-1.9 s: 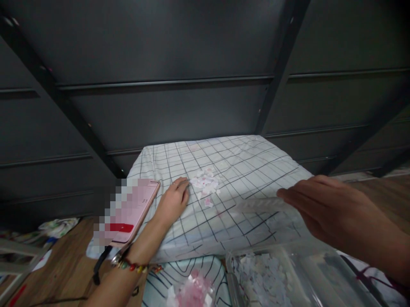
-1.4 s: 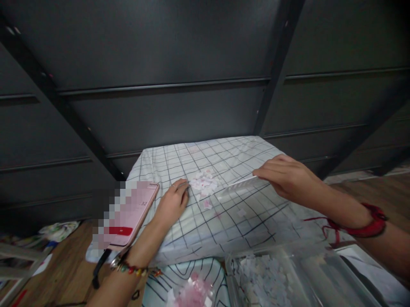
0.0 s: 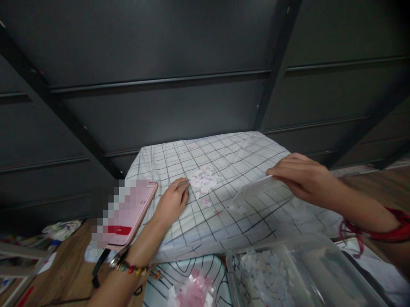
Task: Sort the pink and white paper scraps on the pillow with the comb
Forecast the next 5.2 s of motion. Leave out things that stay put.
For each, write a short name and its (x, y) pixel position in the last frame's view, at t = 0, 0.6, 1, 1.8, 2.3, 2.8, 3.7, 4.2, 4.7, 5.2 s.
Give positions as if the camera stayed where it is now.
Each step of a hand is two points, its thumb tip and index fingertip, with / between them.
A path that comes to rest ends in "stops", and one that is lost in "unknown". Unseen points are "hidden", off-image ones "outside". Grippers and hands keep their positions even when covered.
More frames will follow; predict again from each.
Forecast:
white plastic comb: (253, 191) (265, 203) (272, 208) (231, 188) (239, 195) (250, 185) (240, 196) (239, 198) (247, 193) (249, 188)
small pink paper scrap: (207, 201) (207, 201) (207, 201) (207, 201) (213, 204) (217, 202) (210, 213) (210, 213) (214, 214) (213, 216)
right hand: (275, 175)/(262, 181) (291, 182)/(275, 192) (298, 183)/(285, 189) (260, 177)/(244, 182) (272, 183)/(253, 190) (284, 175)/(267, 179) (276, 185)/(251, 193) (270, 186)/(252, 190) (283, 181)/(263, 184) (288, 177)/(268, 179)

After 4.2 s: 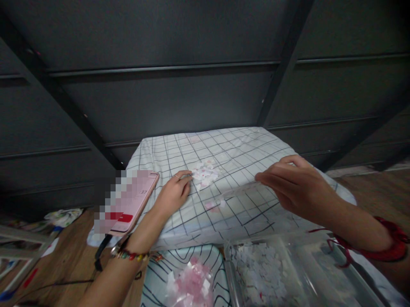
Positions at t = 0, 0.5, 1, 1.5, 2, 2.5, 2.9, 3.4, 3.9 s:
white plastic comb: (241, 190) (249, 186) (252, 181) (257, 186) (262, 187) (241, 190) (248, 191) (249, 193) (257, 193)
right hand: (273, 180)/(255, 183) (287, 175)/(266, 177) (292, 172)/(271, 173) (293, 175)/(274, 175) (295, 177)/(276, 177) (267, 180)/(263, 187) (284, 181)/(268, 185) (290, 185)/(266, 189) (300, 179)/(278, 184)

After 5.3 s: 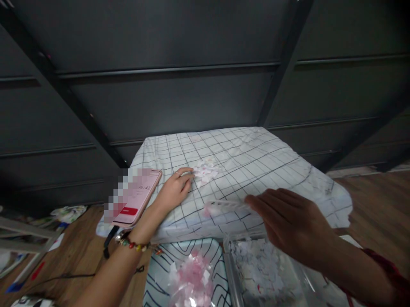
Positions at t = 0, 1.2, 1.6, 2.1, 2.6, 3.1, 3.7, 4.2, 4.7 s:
white plastic comb: (228, 207) (225, 154) (238, 171) (240, 171) (228, 175) (223, 171) (235, 176) (231, 177) (214, 177)
small bunch of white paper scraps: hidden hidden (211, 176) (213, 179) (213, 188) stops
right hand: (266, 210)/(246, 205) (248, 147)/(238, 148) (269, 162)/(254, 164) (269, 165)/(253, 166) (260, 166)/(244, 171) (252, 163)/(238, 169) (261, 166)/(248, 171) (258, 168)/(243, 173) (247, 165)/(233, 172)

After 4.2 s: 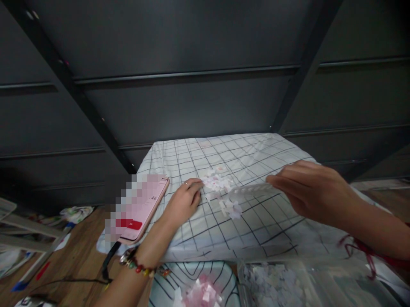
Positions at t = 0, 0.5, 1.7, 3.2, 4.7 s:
white plastic comb: (250, 193) (230, 191) (228, 202) (244, 208) (233, 205)
left hand: (197, 192)/(206, 185) (197, 192)/(206, 186) (190, 188)/(197, 184) (189, 187)/(194, 185) (189, 187)/(194, 185)
right hand: (284, 185)/(265, 190) (271, 180)/(253, 187) (258, 189)/(256, 205) (274, 186)/(262, 199) (258, 191)/(262, 201)

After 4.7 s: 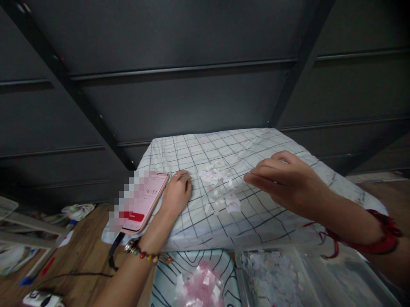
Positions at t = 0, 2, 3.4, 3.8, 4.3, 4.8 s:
white plastic comb: (229, 194) hidden (258, 184) (242, 181) (244, 180) (248, 181)
small bunch of white paper scraps: (232, 204) hidden (244, 216) stops

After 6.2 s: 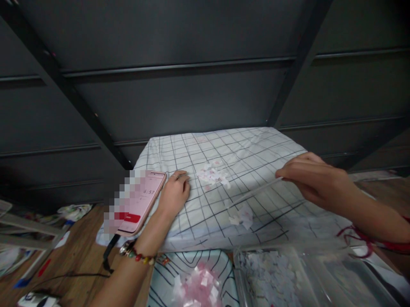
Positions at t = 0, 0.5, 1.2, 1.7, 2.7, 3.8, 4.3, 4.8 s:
white plastic comb: (256, 193) (260, 188) (299, 218) (287, 220) (240, 194) (258, 174) (246, 177) (260, 183)
small bunch of white paper scraps: (242, 217) (242, 217) (274, 250) hidden hidden hidden hidden hidden
right hand: (293, 176)/(275, 182) (305, 175)/(287, 178) (344, 195)/(323, 200) (324, 191)/(303, 201) (276, 191)/(255, 192) (300, 169)/(277, 171) (284, 165)/(265, 173) (298, 171)/(276, 175)

